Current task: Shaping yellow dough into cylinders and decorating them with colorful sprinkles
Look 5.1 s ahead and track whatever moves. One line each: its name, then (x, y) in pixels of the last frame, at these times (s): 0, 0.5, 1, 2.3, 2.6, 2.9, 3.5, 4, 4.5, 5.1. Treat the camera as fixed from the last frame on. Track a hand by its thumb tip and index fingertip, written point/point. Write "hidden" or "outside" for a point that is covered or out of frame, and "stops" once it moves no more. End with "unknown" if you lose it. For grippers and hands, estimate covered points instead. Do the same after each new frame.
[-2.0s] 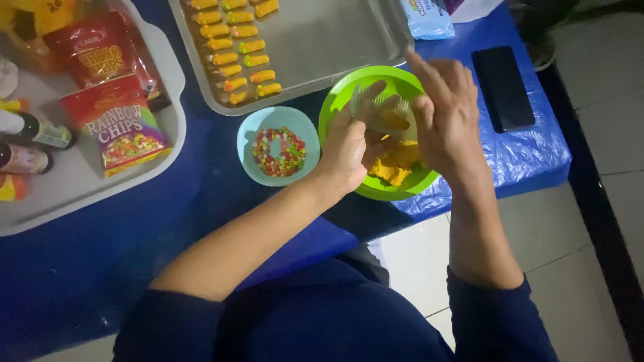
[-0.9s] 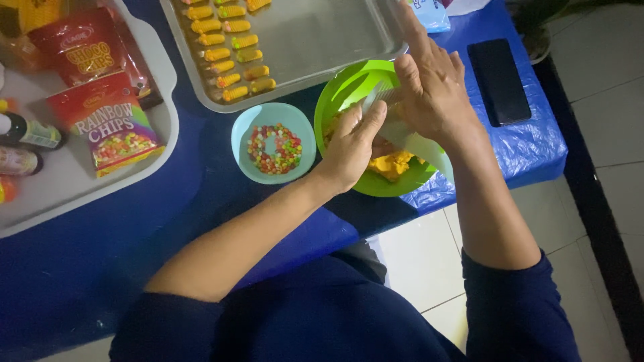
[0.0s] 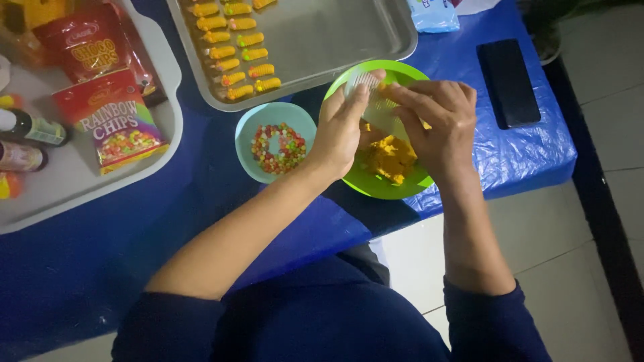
pale blue plastic comb: (382, 109) (378, 116) (388, 113) (397, 115) stops
ridged yellow dough cylinder: (386, 92) (399, 87) (417, 85) (371, 121) (352, 130) (311, 132) (196, 158) (173, 157) stops
left hand: (363, 83)/(382, 70) (357, 94)/(351, 76) (377, 99)/(347, 72) (346, 65)/(407, 82) (341, 58)/(405, 69) (291, 55)/(367, 65) (173, 116)/(241, 111) (154, 124)/(204, 107) (161, 130)/(210, 109) (155, 129)/(205, 106)
right hand: (399, 96)/(391, 89) (407, 104)/(405, 85) (429, 92)/(426, 79) (361, 131)/(371, 99) (349, 134)/(351, 109) (314, 130)/(307, 108) (253, 136)/(230, 110) (287, 150)/(279, 154) (279, 154)/(283, 147) (282, 151)/(279, 146)

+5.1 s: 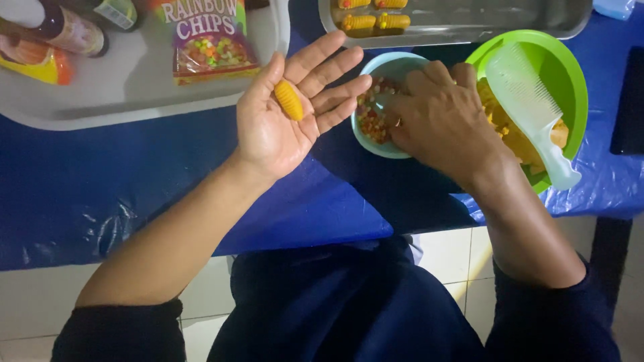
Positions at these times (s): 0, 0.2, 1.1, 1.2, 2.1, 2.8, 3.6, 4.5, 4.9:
ridged yellow dough cylinder: (289, 100) (289, 101) (285, 103) (286, 104) (292, 108) (292, 107) (296, 109) (308, 122) (295, 120)
left hand: (279, 55)/(340, 38) (284, 60)/(338, 36) (271, 78)/(323, 41) (274, 79)/(326, 43) (282, 70)/(336, 43) (276, 65)/(339, 43) (284, 66)/(345, 50) (310, 85)/(349, 48) (283, 76)/(322, 36)
right hand: (395, 117)/(390, 110) (395, 110)/(403, 116) (282, 108)/(293, 110) (283, 110)/(296, 110) (416, 104)/(422, 106) (421, 89)/(421, 100) (385, 119)/(385, 100) (318, 114)/(318, 108) (293, 104)/(291, 101)

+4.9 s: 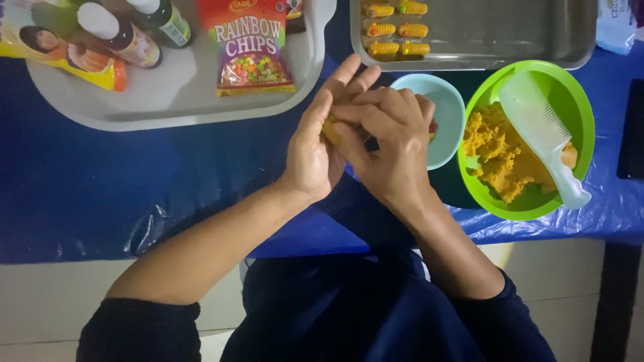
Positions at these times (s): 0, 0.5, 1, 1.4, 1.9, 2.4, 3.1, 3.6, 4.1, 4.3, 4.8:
ridged yellow dough cylinder: (331, 131) (330, 124) (324, 119) (439, 47) outside outside stops
left hand: (325, 91)/(356, 60) (302, 91)/(344, 55) (274, 81)/(335, 38) (292, 84)/(357, 48) (317, 98)/(375, 77) (318, 87)/(379, 73) (323, 89)/(379, 75) (325, 99)/(378, 81) (323, 107)/(368, 86) (324, 110)/(367, 90) (328, 119)/(368, 97)
right hand: (332, 116)/(331, 113) (326, 128)/(331, 116) (321, 130)/(331, 109) (450, 55)/(455, 45) outside outside outside (603, 65)/(598, 75) (507, 169)/(509, 177) (492, 168)/(510, 157) (474, 147)/(485, 139)

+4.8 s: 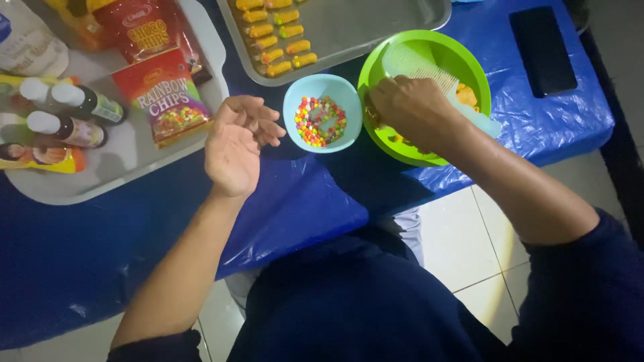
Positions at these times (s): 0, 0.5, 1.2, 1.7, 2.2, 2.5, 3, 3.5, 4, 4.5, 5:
small yellow dough lump: hidden hidden (411, 74) (398, 78) (419, 60) (417, 79) (434, 81) (421, 87) (421, 90) (420, 93) (420, 96)
left hand: (219, 126)/(257, 102) (220, 129)/(252, 101) (397, 40)/(429, 28) (374, 36)/(425, 29) (410, 49)/(435, 18) (414, 52)/(440, 39) (425, 64)/(437, 47) (419, 61)/(435, 43) (417, 48)/(442, 46) (385, 56)/(415, 94) (390, 46)/(440, 45)
right hand: (382, 114)/(386, 105) (382, 108)/(382, 106) (420, 77)/(420, 59) (397, 89)/(403, 80) (408, 66)/(422, 51) (420, 72)/(429, 64) (435, 77)/(440, 72) (420, 97)/(434, 66) (403, 99)/(407, 96) (456, 108)/(450, 55) (425, 107)/(428, 45)

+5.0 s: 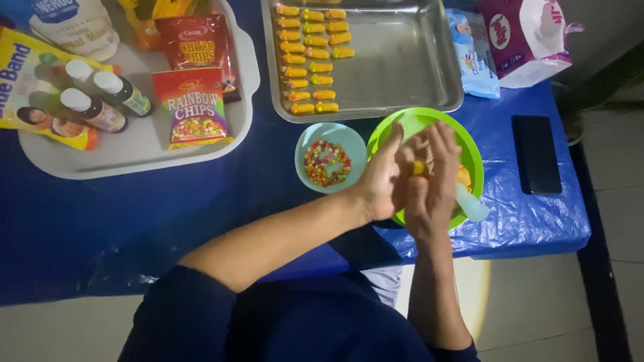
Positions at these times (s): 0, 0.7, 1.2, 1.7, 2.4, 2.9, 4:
small yellow dough lump: (419, 168) hidden hidden hidden hidden hidden (403, 122)
left hand: (402, 118)/(444, 129) (409, 131)/(443, 139) (417, 131)/(446, 140) (412, 115)/(460, 135) (365, 92)/(418, 76) (405, 120)/(446, 119) (400, 99)/(433, 80)
right hand: (420, 181)/(433, 128) (485, 170)/(458, 143) (453, 210)/(470, 112) (389, 256)/(395, 138) (356, 277)/(369, 166) (387, 243)/(398, 131) (482, 106)/(485, 116)

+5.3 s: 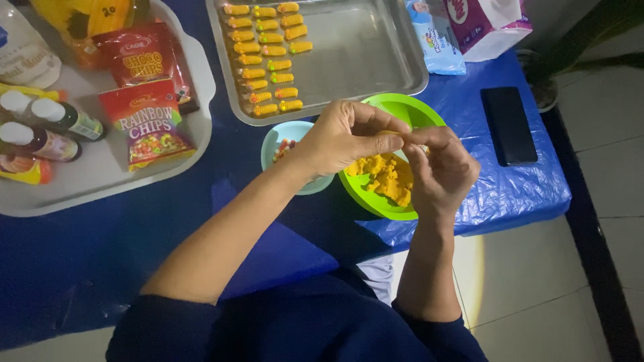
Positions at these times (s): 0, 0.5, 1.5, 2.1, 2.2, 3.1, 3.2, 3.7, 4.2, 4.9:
small yellow dough lump: (392, 137) (392, 130) (403, 152) (412, 142) (410, 143) (401, 159) (405, 158) hidden hidden hidden
left hand: (405, 147)/(409, 132) (397, 125)/(404, 109) (404, 151)/(412, 139) (410, 151)/(426, 134) (407, 147)/(424, 133) (420, 179)/(411, 148) (421, 175)/(411, 147) (395, 133)/(411, 120) (376, 176)/(381, 92) (321, 84)/(388, 74)
right hand: (404, 140)/(409, 136) (419, 135)/(424, 116) (401, 153)/(401, 138) (421, 154)/(419, 132) (419, 159)/(425, 125) (421, 134)/(414, 106) (413, 139)/(434, 100) (466, 169)/(439, 127) (357, 185)/(352, 86) (330, 249)/(305, 137)

